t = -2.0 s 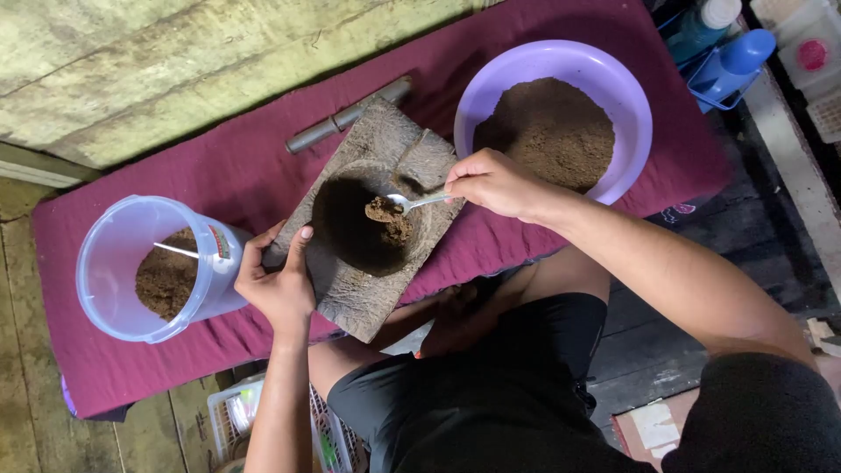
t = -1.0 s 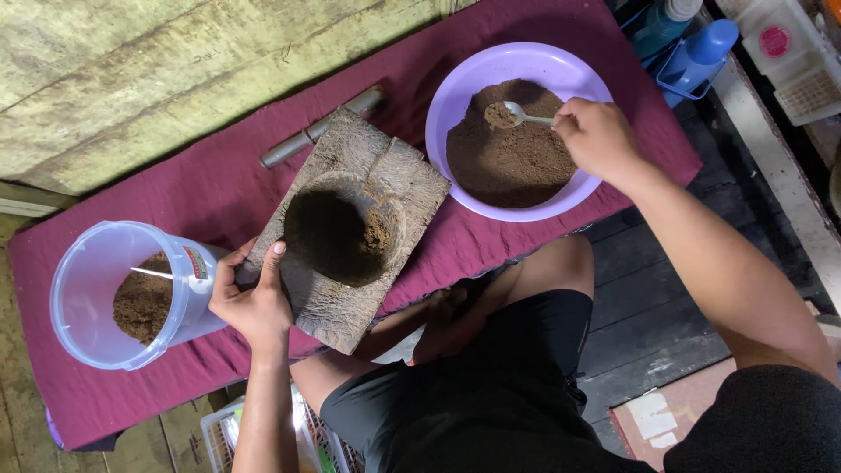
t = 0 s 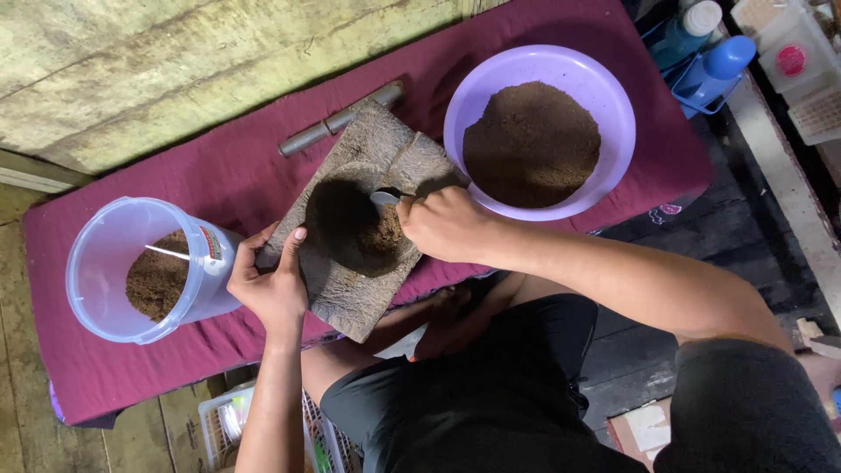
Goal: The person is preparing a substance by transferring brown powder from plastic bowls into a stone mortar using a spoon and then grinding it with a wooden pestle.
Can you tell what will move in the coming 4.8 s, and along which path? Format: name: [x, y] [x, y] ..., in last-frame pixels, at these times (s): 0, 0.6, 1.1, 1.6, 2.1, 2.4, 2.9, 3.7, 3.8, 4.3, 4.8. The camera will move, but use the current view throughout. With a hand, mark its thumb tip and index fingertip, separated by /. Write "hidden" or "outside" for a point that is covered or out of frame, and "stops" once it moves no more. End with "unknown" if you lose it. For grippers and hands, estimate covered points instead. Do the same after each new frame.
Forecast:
metal spoon: [396, 200] [394, 230] [392, 243] [395, 230] [401, 220] [400, 218] [487, 138] [415, 193] [399, 218] [388, 185] [393, 194]
right hand: [416, 226]/[415, 217] [413, 226]/[417, 239] [412, 229]/[412, 243] [421, 218]/[419, 228] [430, 209]/[427, 217] [429, 207]/[428, 214] [525, 124]/[520, 142] [459, 201]/[471, 205] [425, 225]/[436, 228] [419, 205]/[416, 202] [432, 222]/[428, 219]

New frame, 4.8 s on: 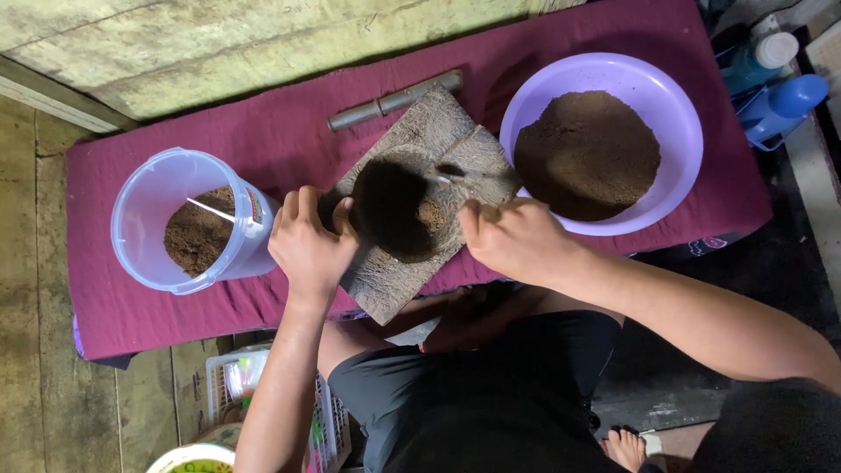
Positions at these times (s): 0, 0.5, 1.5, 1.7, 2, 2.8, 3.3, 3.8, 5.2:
metal spoon: [448, 185] [446, 185] [438, 206] [428, 189] [423, 198] [438, 208] [430, 233] [435, 228] [595, 161]
right hand: [483, 220]/[480, 216] [466, 227]/[463, 219] [463, 236]/[467, 230] [461, 204]/[457, 199] [460, 199]/[447, 201] [464, 238]/[470, 233] [452, 234]/[458, 246] [468, 217]/[463, 226] [626, 163]/[619, 173]

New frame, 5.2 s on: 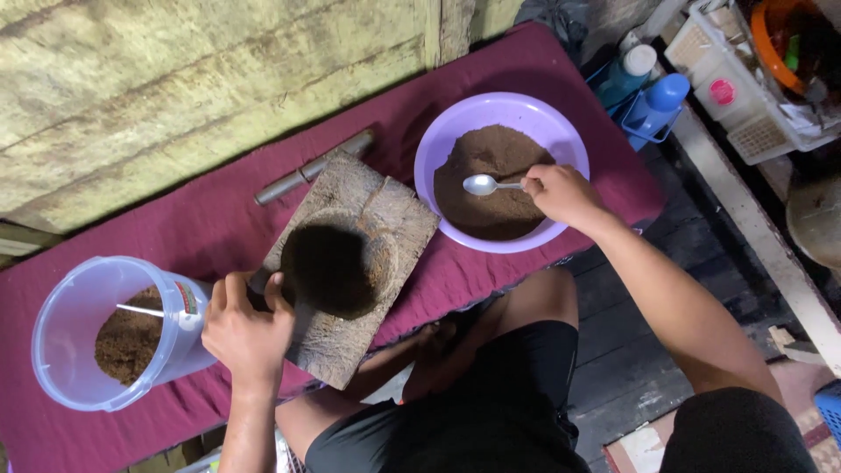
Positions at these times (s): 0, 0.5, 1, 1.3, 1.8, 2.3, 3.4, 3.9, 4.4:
metal spoon: [503, 185] [514, 177] [526, 163] [523, 175] [511, 162] [508, 182] [362, 268] [365, 259] [384, 254]
right hand: [529, 182]/[527, 191] [539, 175]/[539, 187] [549, 163]/[549, 171] [548, 177]/[546, 189] [535, 161]/[535, 170] [538, 180]/[535, 187] [398, 275]/[386, 271] [391, 267]/[406, 266] [414, 288]/[415, 282]

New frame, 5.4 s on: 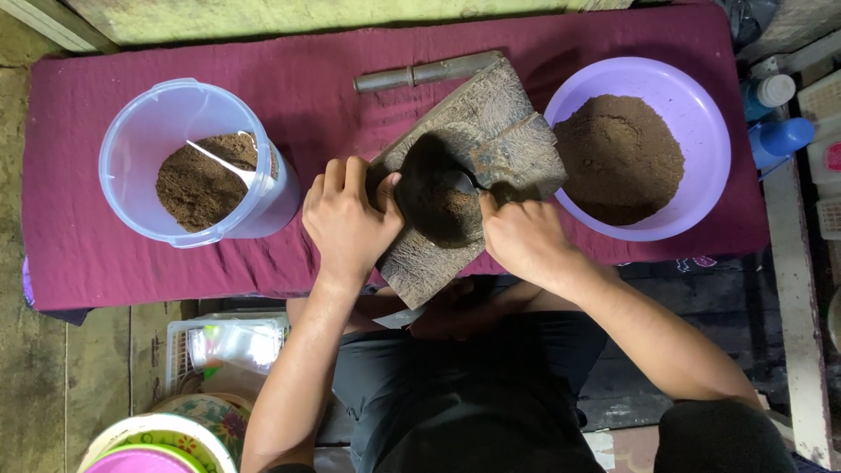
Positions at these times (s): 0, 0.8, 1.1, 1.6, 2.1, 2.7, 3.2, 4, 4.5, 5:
metal spoon: [472, 188] [451, 220] [455, 210] [570, 154] [672, 149] [673, 142] [644, 163] [617, 177] [708, 151] [637, 155]
left hand: [398, 175]/[366, 179] [396, 171]/[365, 176] [392, 167]/[361, 170] stops
right hand: [489, 230]/[492, 222] [474, 229]/[464, 236] [488, 209]/[469, 214] [628, 159]/[605, 155] [704, 161]/[690, 156] [682, 182]/[683, 168] [674, 177]/[658, 180] [641, 206]/[635, 198] [723, 179]/[720, 171] [656, 200]/[654, 193]

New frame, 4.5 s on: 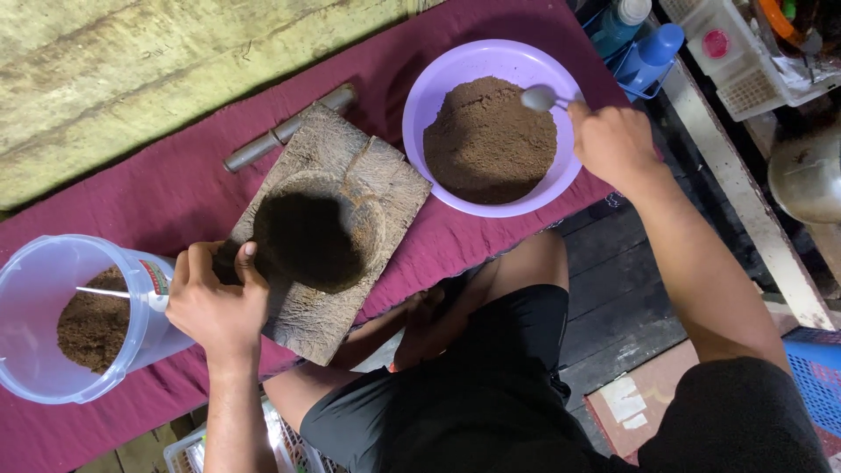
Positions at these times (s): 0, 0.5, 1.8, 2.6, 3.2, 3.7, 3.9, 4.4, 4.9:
metal spoon: [557, 101] [487, 134] [347, 209] [348, 264] [349, 251] [481, 133] [494, 144] [473, 167] [512, 109]
right hand: [579, 122]/[576, 114] [520, 168]/[517, 162] [393, 232]/[371, 218] [373, 264]/[372, 270] [386, 225]/[376, 241] [521, 125]/[508, 129] [518, 147]/[508, 151] [493, 161]/[490, 166] [541, 111]/[531, 111]

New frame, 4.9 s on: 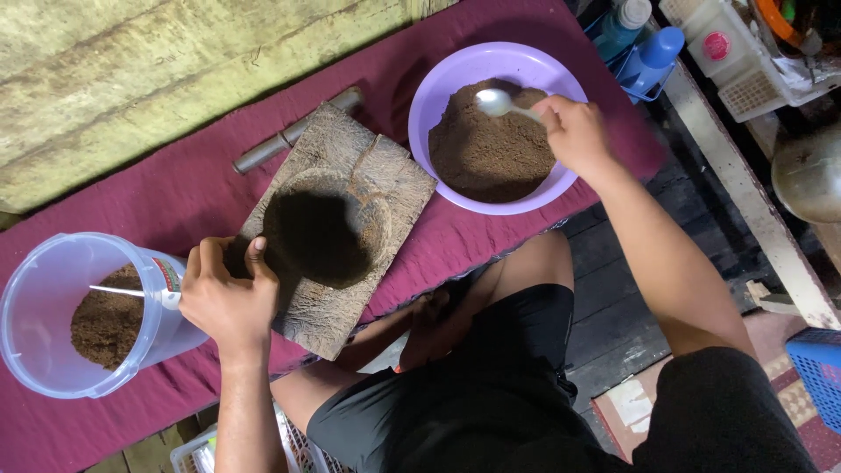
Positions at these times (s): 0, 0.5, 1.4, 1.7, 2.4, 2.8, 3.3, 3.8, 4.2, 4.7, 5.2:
metal spoon: [516, 109] [522, 102] [441, 149] [367, 194] [345, 207] [343, 201] [347, 201] [357, 228] [369, 241] [367, 234] [370, 230]
rectangular stone mortar: [327, 230] [327, 229] [325, 226] [323, 226] [315, 223] [304, 218] [306, 221] [314, 243] [329, 252] [325, 244] [328, 239]
left hand: [257, 234]/[233, 245] [257, 234]/[231, 246] [257, 236]/[231, 246] [259, 238]/[233, 249] [260, 232]/[214, 249] [262, 246]/[209, 243] [257, 250]/[207, 247] [264, 258]/[212, 244] [275, 257]/[228, 239] [277, 249]/[235, 225] [285, 236]/[244, 212]
right hand: [544, 111]/[535, 111] [546, 109]/[537, 113] [481, 150]/[476, 149] [388, 182]/[398, 177] [339, 192]/[333, 99] [337, 188]/[331, 117] [344, 183]/[337, 117] [349, 218]/[359, 143] [372, 230]/[400, 159] [369, 225]/[397, 160] [373, 217]/[406, 155]

